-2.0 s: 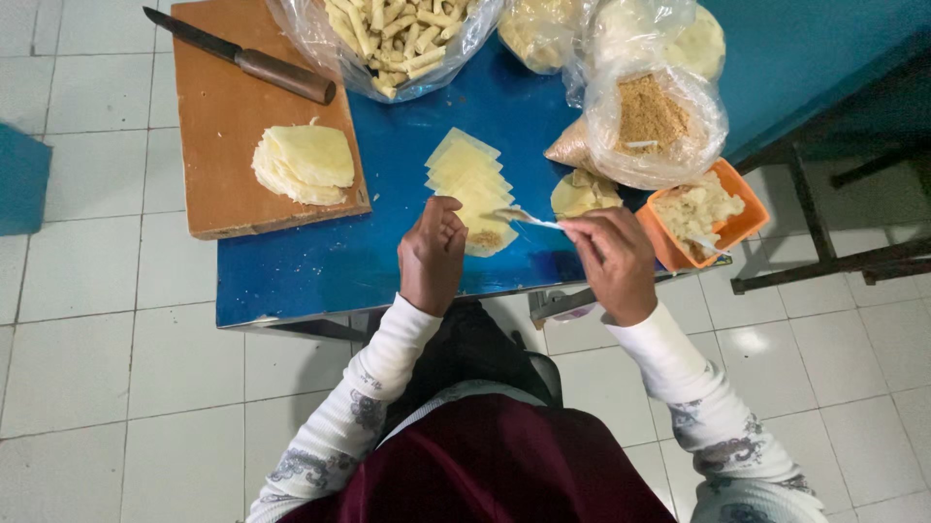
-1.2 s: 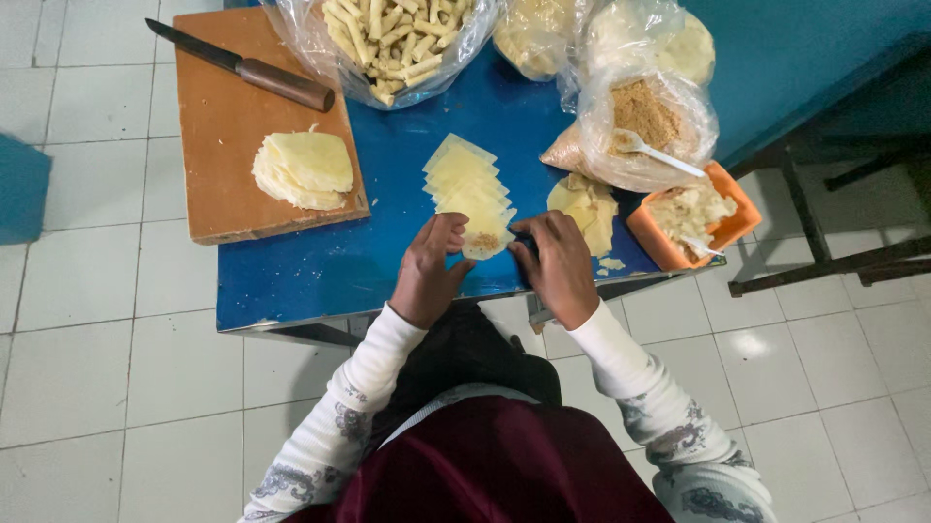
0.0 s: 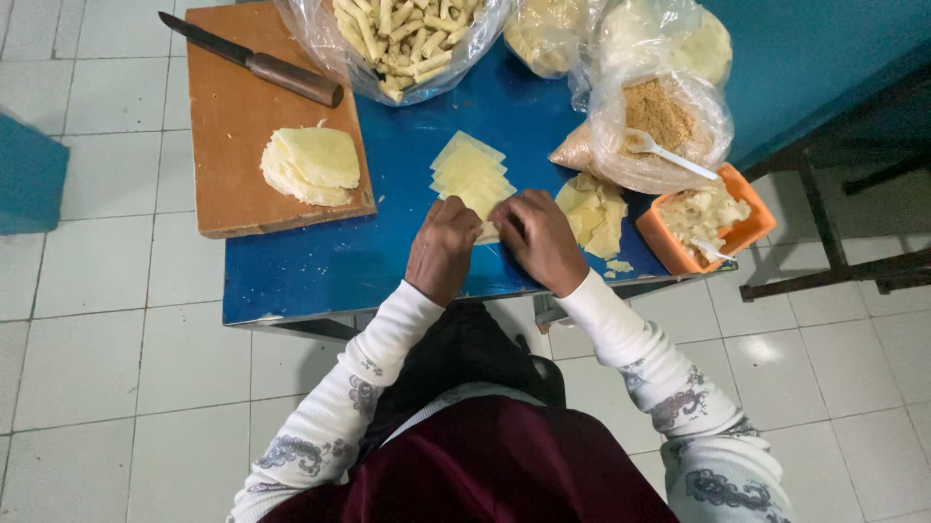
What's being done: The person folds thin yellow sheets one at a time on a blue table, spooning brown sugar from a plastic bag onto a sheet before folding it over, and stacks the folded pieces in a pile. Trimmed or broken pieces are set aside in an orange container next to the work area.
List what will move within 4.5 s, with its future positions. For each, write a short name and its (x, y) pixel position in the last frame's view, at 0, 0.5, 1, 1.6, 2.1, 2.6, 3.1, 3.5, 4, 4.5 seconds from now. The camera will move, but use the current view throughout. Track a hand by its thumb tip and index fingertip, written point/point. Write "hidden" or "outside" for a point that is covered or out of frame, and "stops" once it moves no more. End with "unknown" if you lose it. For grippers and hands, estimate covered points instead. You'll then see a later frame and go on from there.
white plastic spoon: (669, 154) (669, 154) (669, 154) (669, 154) (669, 154) (669, 154) (683, 142) (673, 150) (664, 152) (507, 219)
thin yellow pastry sheet: (487, 232) (488, 238) (486, 226) (488, 211) (473, 180) hidden hidden hidden hidden hidden
left hand: (478, 230)/(476, 230) (488, 243)/(476, 235) (475, 225)/(476, 226) (480, 270)/(479, 236) (488, 275)/(483, 238) (488, 277)/(490, 237) (462, 246)/(443, 227) (460, 242)/(447, 227) (452, 233)/(448, 232) (449, 224)/(447, 212)
right hand: (498, 223)/(497, 216) (493, 239)/(493, 226) (498, 228)/(495, 217) (505, 218)/(475, 184) (465, 175)/(446, 137) (690, 88)/(678, 80) (696, 154)/(694, 153) (689, 150)/(688, 146) (691, 162)/(679, 157) (527, 222)/(528, 217)

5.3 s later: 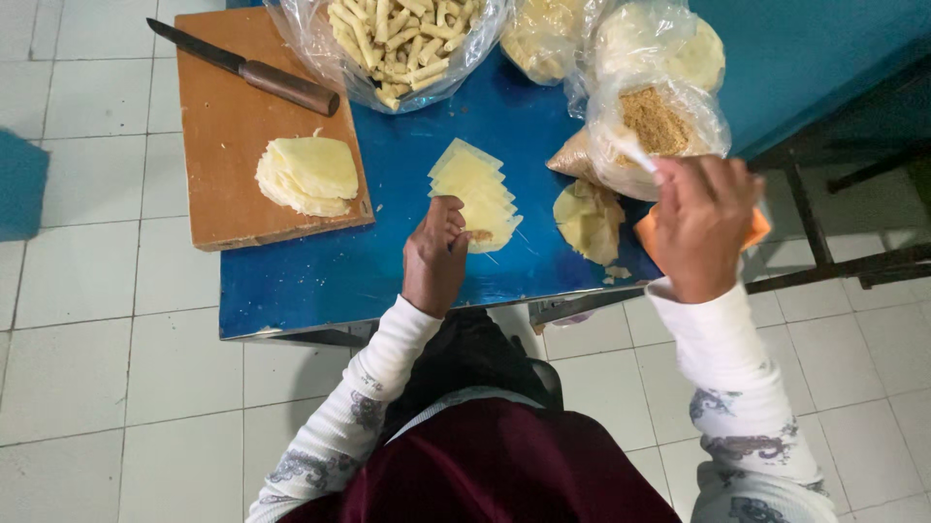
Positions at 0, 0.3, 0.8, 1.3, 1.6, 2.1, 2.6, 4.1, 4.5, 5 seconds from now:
white plastic spoon: (644, 160) (663, 144) stops
left hand: (466, 236)/(459, 206) (473, 246)/(465, 216) (478, 258)/(472, 218) (489, 260)/(492, 221) (487, 262)/(477, 218) (464, 232)/(467, 229) (468, 244)/(467, 229) (469, 229)/(465, 227) (465, 224)/(466, 222) (452, 261)/(473, 232)
right hand: (661, 176)/(657, 176) (612, 185)/(587, 170) (509, 240)/(514, 227) (506, 235)/(505, 219) (501, 249)/(492, 224) (488, 223)/(489, 218) (482, 238)/(484, 224) (482, 228)/(482, 220) (483, 232)/(482, 218) (487, 235)/(481, 217)

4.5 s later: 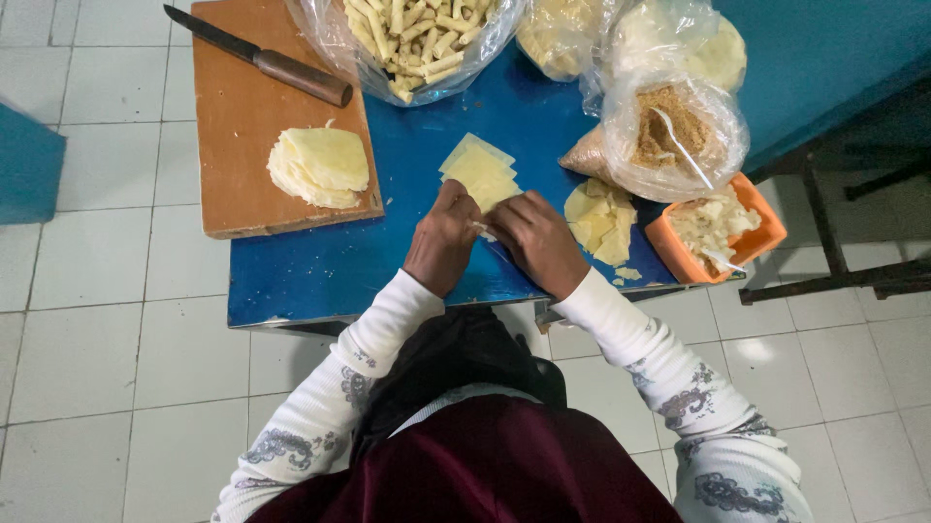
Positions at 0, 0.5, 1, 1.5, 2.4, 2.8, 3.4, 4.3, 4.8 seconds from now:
thin yellow pastry sheet: (483, 228) (488, 220) (486, 222) (483, 224) (492, 214) (487, 193) hidden hidden hidden
left hand: (474, 220)/(475, 218) (460, 257)/(482, 228) (453, 273)/(470, 232) (454, 273)/(468, 226) (456, 273)/(470, 237) (465, 270)/(477, 239) (474, 270)/(485, 233) (462, 232)/(443, 219) (452, 220)/(450, 219)
right hand: (492, 228)/(491, 214) (496, 231)/(491, 213) (499, 232)/(489, 216) (498, 232)/(487, 215) (508, 228)/(485, 194) (488, 205)/(465, 158) (589, 12)/(572, 8) (688, 155)/(687, 151) (707, 159)/(707, 148)

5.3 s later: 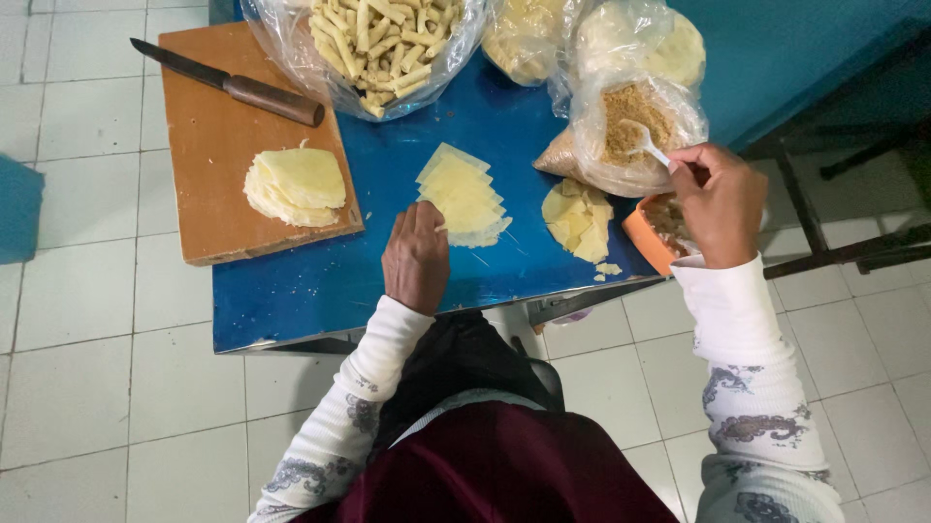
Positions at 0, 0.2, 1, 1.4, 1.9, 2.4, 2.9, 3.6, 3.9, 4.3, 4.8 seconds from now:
white plastic spoon: (656, 151) (652, 153) (646, 150) (607, 170) (498, 225) (507, 222) (631, 152) (637, 165) stops
left hand: (437, 227)/(435, 226) (437, 228)/(438, 219) (438, 226)/(438, 210) (440, 232)/(436, 206) (441, 222)/(439, 203) (449, 222)/(443, 191) (455, 227)/(451, 195) (474, 250)/(464, 210) (475, 250)/(465, 212) (475, 254)/(468, 221) (462, 206)/(462, 209)
right hand: (675, 163)/(676, 154) (674, 164)/(672, 156) (665, 159)/(661, 148) (635, 187)/(627, 174) (529, 232)/(521, 222) (545, 232)/(534, 221) (617, 175)/(611, 158) (502, 228)/(492, 213) (508, 236)/(490, 214) (494, 223)/(494, 211) (484, 211)/(482, 205)

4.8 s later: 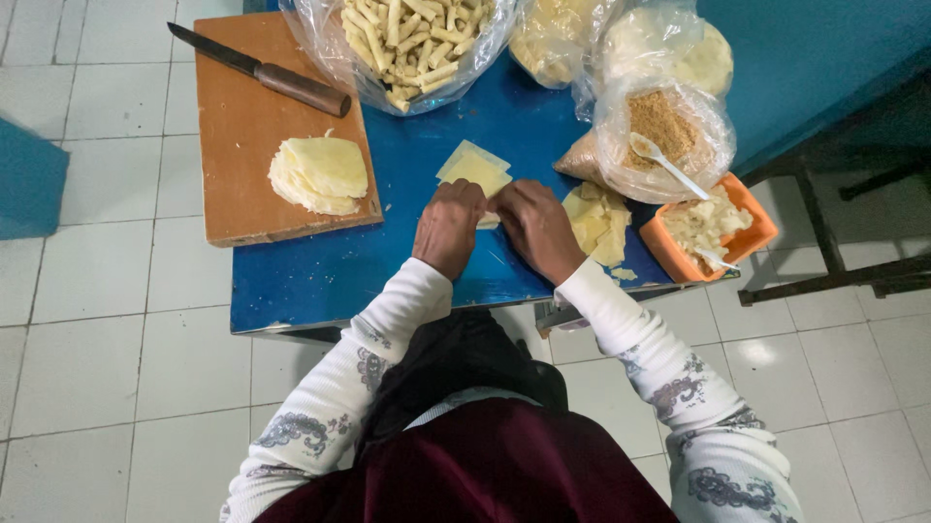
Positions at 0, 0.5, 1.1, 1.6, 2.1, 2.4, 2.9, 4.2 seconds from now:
thin yellow pastry sheet: (489, 216) (493, 215) (489, 217) (491, 210) (479, 191) (475, 190) hidden hidden
left hand: (478, 204)/(478, 207) (487, 228)/(480, 218) (486, 219)/(482, 209) (483, 215)/(477, 208) (478, 244)/(482, 218) (485, 251)/(487, 218) (485, 250)/(492, 221) (459, 214)/(453, 214)
right hand: (499, 210)/(498, 204) (509, 215)/(495, 208) (492, 219)/(497, 208) (508, 222)/(497, 202) (502, 198)/(479, 166) (482, 195)/(458, 153) outside (670, 177)/(669, 164)

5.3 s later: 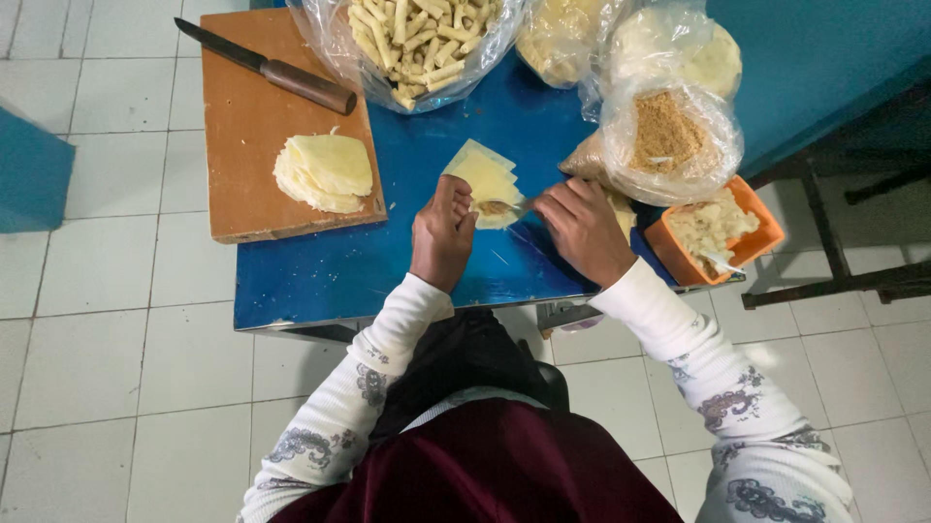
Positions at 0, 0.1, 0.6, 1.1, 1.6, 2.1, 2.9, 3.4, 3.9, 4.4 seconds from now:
white plastic spoon: (518, 208) (518, 211) (623, 159) (671, 154) stops
left hand: (473, 213)/(466, 192) (473, 212)/(467, 191) (477, 213)/(473, 191) (485, 224)/(477, 195) (491, 231)/(494, 196) (504, 232)/(504, 193) (486, 197)/(485, 198) (486, 211)/(486, 198) (489, 190)/(484, 192) (491, 203)/(483, 190)
right hand: (543, 216)/(532, 206) (548, 219)/(535, 209) (644, 181)/(642, 174) (528, 219)/(529, 201) (524, 211)/(528, 197) (521, 205)/(523, 189) (501, 195)/(502, 191) (498, 217)/(501, 202) (496, 205)/(499, 193) (516, 211)/(500, 189)

